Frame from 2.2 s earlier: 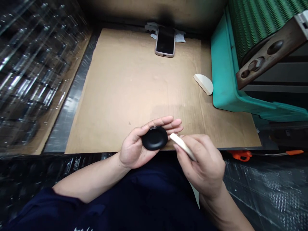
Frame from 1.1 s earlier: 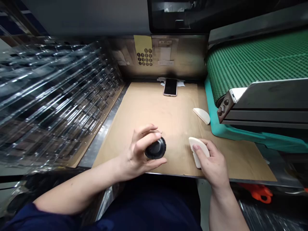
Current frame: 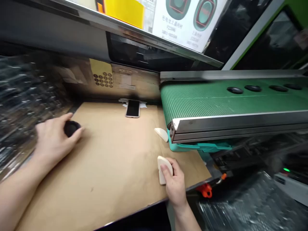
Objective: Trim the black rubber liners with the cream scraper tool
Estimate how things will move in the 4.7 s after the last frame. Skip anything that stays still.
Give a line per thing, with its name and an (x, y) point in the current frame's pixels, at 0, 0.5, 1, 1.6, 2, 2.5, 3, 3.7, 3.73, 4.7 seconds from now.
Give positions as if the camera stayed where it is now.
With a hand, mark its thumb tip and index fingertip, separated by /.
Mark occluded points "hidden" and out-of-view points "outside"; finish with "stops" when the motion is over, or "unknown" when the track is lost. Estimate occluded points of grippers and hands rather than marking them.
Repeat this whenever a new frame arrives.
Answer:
black oval rubber liner: (72, 129) (78, 131) (83, 133) (83, 134) (83, 136) stops
cream scraper tool: (165, 169) (170, 162) stops
right hand: (163, 165)/(163, 162) (166, 163)/(169, 158) stops

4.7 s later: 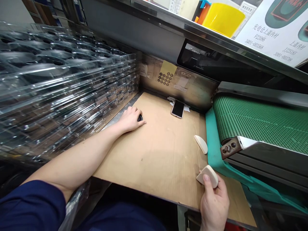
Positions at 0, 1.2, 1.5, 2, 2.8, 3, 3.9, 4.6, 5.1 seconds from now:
left hand: (146, 122)/(142, 116) (146, 122)/(141, 117) (146, 122)/(141, 117) (146, 122)/(141, 117) (146, 122)/(141, 118) (146, 122)/(140, 118) (145, 122)/(140, 118) (145, 121)/(140, 119) (142, 117)/(140, 118)

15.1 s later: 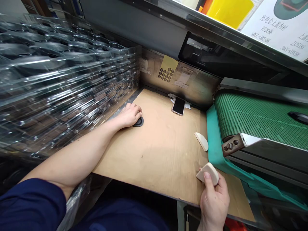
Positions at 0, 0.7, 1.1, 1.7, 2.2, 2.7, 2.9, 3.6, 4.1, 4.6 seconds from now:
left hand: (142, 114)/(141, 115) (139, 118)/(139, 117) (142, 113)/(140, 114) (141, 116)/(140, 116) (143, 116)/(139, 118) (141, 115)/(140, 116) (142, 113)/(140, 114) (147, 121)/(141, 117) (136, 128)/(137, 127) (136, 126)/(136, 125)

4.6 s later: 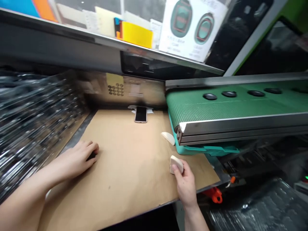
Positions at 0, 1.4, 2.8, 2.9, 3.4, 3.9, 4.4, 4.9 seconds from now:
cream scraper tool: (176, 165) (172, 168) (166, 189) (160, 194) (162, 186) (159, 190) (143, 199) (130, 219)
black oval rubber liner: (210, 96) (208, 94) (134, 192) (134, 193) (133, 192) (134, 192) (136, 198) (135, 195)
left hand: (96, 156)/(95, 155) (207, 96)/(204, 93) (129, 177)/(147, 170) (129, 178)/(146, 170) (129, 177)/(145, 167) (129, 178)/(145, 167) (133, 185)/(150, 173) (129, 180)/(142, 188)
right hand: (174, 165)/(174, 162) (171, 173)/(171, 166) (160, 193)/(162, 183) (155, 198)/(155, 188) (157, 189)/(158, 183) (155, 193)/(155, 186) (145, 200)/(141, 193) (134, 214)/(132, 216)

